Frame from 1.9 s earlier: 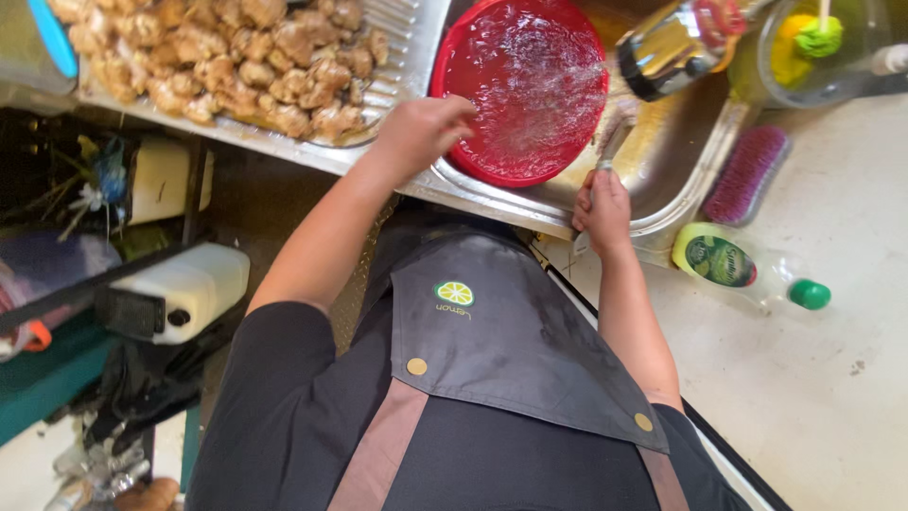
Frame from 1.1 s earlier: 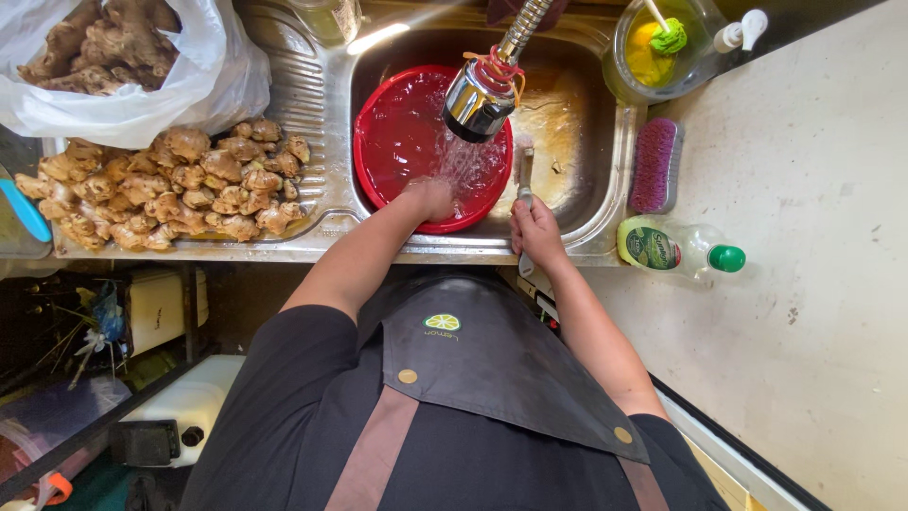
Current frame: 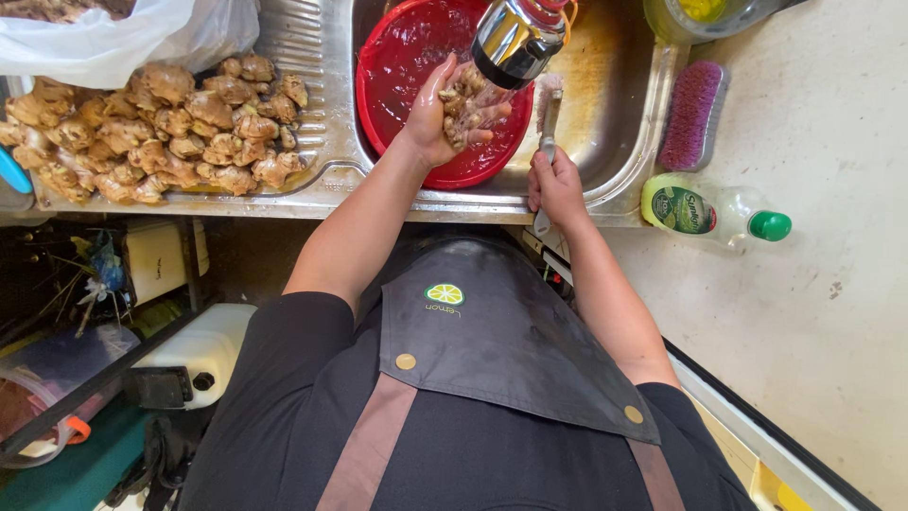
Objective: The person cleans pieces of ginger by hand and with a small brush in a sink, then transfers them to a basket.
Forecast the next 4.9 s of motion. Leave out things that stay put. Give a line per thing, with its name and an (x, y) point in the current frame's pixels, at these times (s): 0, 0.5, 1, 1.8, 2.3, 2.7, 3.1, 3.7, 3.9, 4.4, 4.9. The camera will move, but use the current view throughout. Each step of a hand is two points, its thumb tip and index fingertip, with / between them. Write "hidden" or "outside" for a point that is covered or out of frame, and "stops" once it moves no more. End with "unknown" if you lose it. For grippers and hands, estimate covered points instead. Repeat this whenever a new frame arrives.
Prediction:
small gray scrub brush: (548, 139) (549, 140) (545, 143) (210, 348) (458, 157) (528, 145) (499, 149) (492, 143) (505, 160) (480, 125) (493, 132)
ginger piece: (463, 102) (461, 84) hidden hidden (439, 112) (480, 103) hidden hidden hidden hidden hidden
left hand: (450, 52)/(497, 62) (479, 94)/(470, 70) (444, 156)/(477, 133) (452, 142)/(457, 136) (452, 135)/(452, 87) (483, 106)/(488, 79) (480, 74)/(490, 57) (474, 54)/(487, 38) (497, 83)/(494, 63) (475, 62)/(463, 45) (492, 74)/(481, 53)
right hand: (537, 153)/(536, 166) (538, 153)/(537, 164) (538, 166)/(538, 136) (408, 352)/(319, 338) (484, 195)/(475, 136) (527, 134)/(520, 135) (497, 142)/(481, 151) (492, 143)/(485, 162) (505, 121)/(493, 137) (507, 176)/(498, 172) (639, 305)/(613, 320)

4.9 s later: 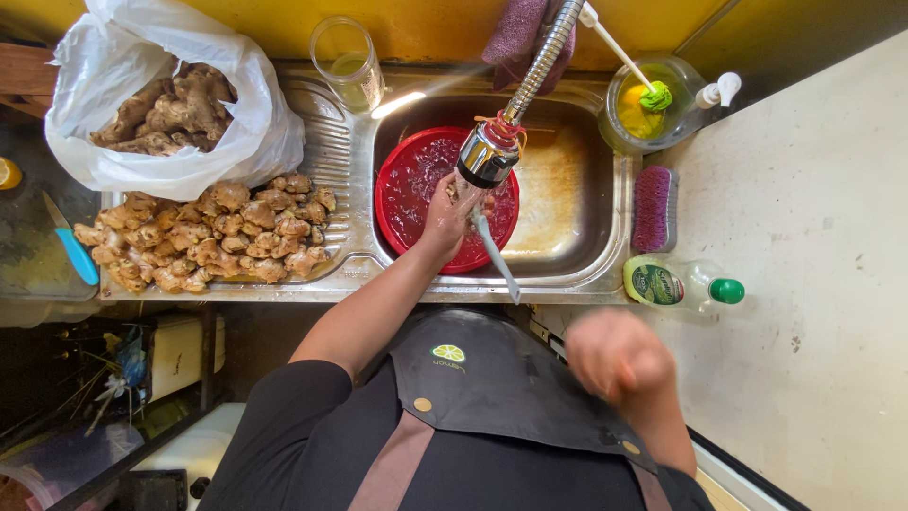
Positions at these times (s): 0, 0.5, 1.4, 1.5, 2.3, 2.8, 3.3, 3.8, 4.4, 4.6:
small gray scrub brush: (484, 230) (473, 220) (474, 221) (486, 218) (478, 228) (494, 225) (490, 217) (529, 215) (507, 203) (514, 206)
left hand: (478, 185)/(469, 170) (450, 179)/(458, 170) (446, 183)/(463, 180) (457, 188)/(470, 177) (464, 175)/(478, 170) (450, 183)/(471, 182) (457, 186)/(473, 203) (447, 175)/(466, 173) (449, 181)/(478, 178) (453, 179)/(479, 184)
right hand: (618, 368)/(601, 386) (472, 236)/(468, 199) (478, 241)/(481, 207) (484, 227)/(481, 193) (479, 250)/(481, 208) (498, 248)/(501, 208) (509, 239)/(494, 223) (528, 240)/(536, 206) (520, 227)/(512, 200) (535, 228)/(521, 206)

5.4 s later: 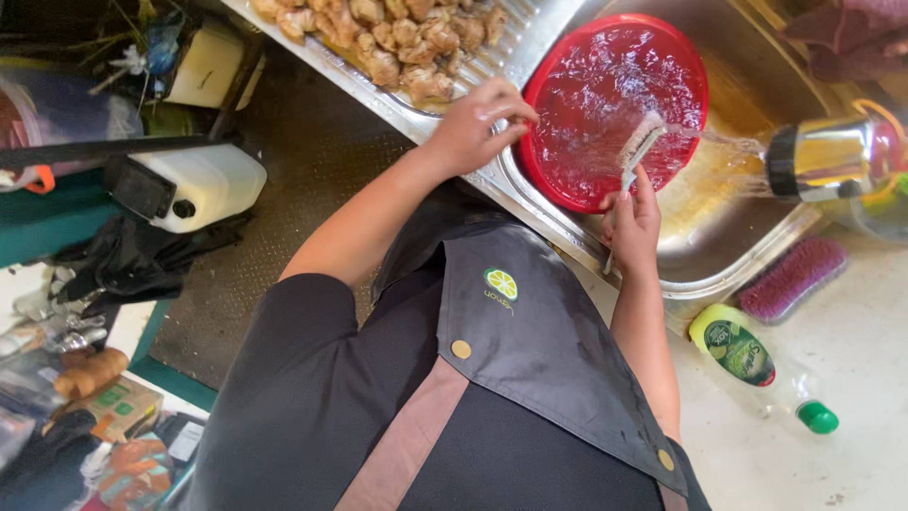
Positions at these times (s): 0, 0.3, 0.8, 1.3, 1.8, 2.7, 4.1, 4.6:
small gray scrub brush: (630, 168) (624, 172) (659, 219) (652, 201) (645, 197) (631, 165) (638, 160) (614, 168)
left hand: (525, 130)/(530, 119) (478, 32)/(476, 22) (579, 172)/(618, 138) (583, 173)/(578, 165) (576, 169)/(584, 141) (627, 116)/(644, 120) (630, 148)/(635, 125) (636, 114)/(646, 103)
right hand: (622, 194)/(636, 164) (618, 195)/(626, 165) (649, 229)/(672, 212) (636, 219)/(655, 197) (631, 214)/(648, 192) (621, 191)/(647, 147) (628, 177)/(654, 140) (604, 194)/(632, 154)

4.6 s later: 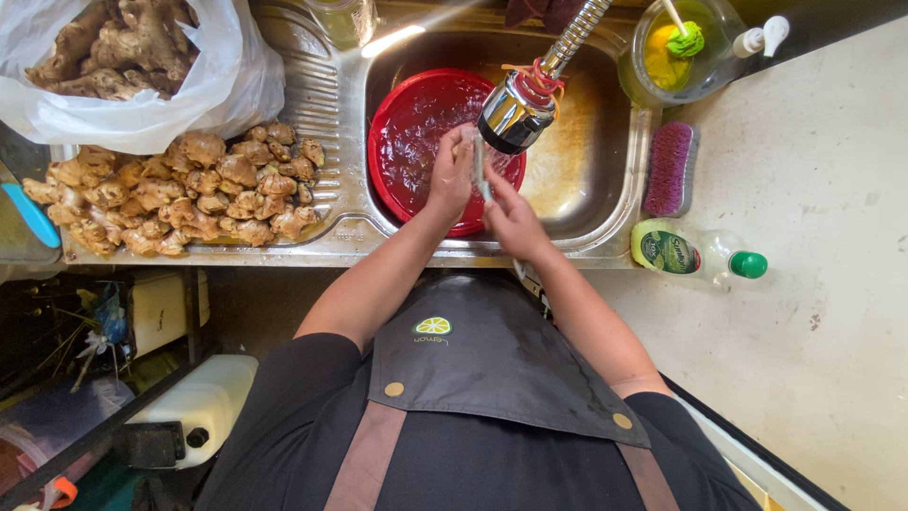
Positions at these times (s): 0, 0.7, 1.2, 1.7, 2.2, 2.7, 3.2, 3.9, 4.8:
small gray scrub brush: (482, 185) (505, 187) (520, 177) (532, 172) (500, 179) (496, 185) (532, 179) (545, 179) (502, 173)
ginger piece: hidden (478, 178) (470, 155) (470, 157) (472, 187) (402, 183) hidden hidden hidden
left hand: (468, 139)/(472, 126) (461, 151)/(483, 160) (456, 141)/(471, 128) (462, 132)/(473, 127) (456, 150)/(484, 156) (411, 186)/(414, 174) (351, 153)/(341, 128) (444, 194)/(443, 176) (477, 155)/(479, 142)
right hand: (488, 208)/(488, 167) (506, 204)/(507, 169) (516, 190)/(522, 155) (531, 182)/(533, 154) (517, 199)/(509, 172) (505, 205)/(501, 174) (531, 193)/(536, 163) (540, 202)/(551, 171) (502, 188)/(504, 153)

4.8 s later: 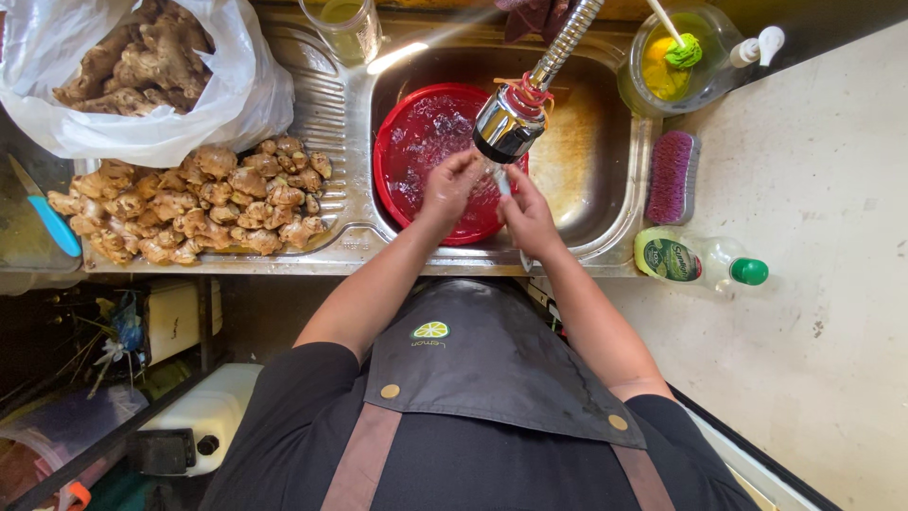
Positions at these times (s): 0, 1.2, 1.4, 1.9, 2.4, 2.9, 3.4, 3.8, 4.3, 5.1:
small gray scrub brush: (502, 183) (497, 190) (499, 192) (498, 191) (513, 180) (507, 184) (543, 183) (525, 184) (522, 180) (517, 182)
ginger piece: (475, 166) (468, 173) (474, 186) (473, 175) (471, 181) (476, 193) (470, 165) (471, 170) (484, 171) (471, 186)
left hand: (479, 166)/(481, 153) (485, 173)/(478, 164) (482, 198)/(468, 192) (472, 163)/(479, 162) (462, 161)/(477, 168) (474, 164)/(486, 180) (454, 150)/(480, 149) (472, 149)/(484, 137) (481, 153)/(487, 154) (464, 160)/(478, 179)
right hand: (502, 198)/(505, 164) (500, 213)/(498, 177) (506, 214)/(503, 178) (504, 213)/(502, 174) (531, 210)/(518, 179) (527, 207)/(513, 178) (547, 205)/(546, 171) (519, 202)/(528, 163) (528, 203)/(529, 168) (536, 215)/(525, 185)

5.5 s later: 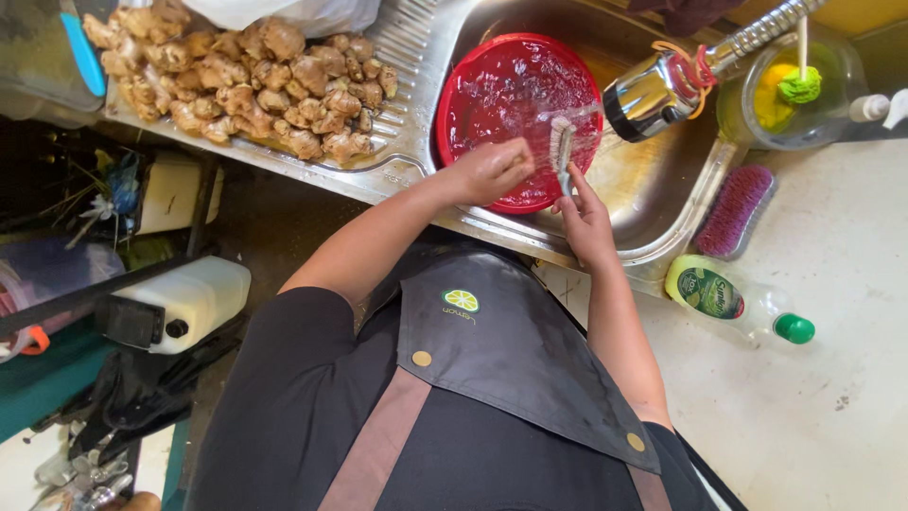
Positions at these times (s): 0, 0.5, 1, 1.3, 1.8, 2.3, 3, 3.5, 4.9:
small gray scrub brush: (563, 170) (556, 176) (591, 175) (590, 173) (584, 174) (558, 168) (567, 171) (582, 180) (581, 171)
ginger piece: hidden hidden hidden hidden (521, 152) (530, 128) (542, 147) (548, 146) (539, 165)
left hand: (529, 169)/(523, 167) (386, 121)/(381, 121) (497, 161)/(499, 149) (500, 178)/(496, 170) (531, 141)/(539, 149) (548, 130)/(549, 127) (545, 125)/(565, 119) (540, 138)/(549, 146) (544, 143)/(559, 163)
right hand: (562, 202)/(571, 165) (555, 203)/(565, 168) (580, 198)/(601, 167) (581, 195)/(601, 164) (575, 196)/(593, 163) (553, 203)/(567, 155) (562, 195)/(575, 148) (573, 203)/(589, 165) (595, 209)/(595, 181)

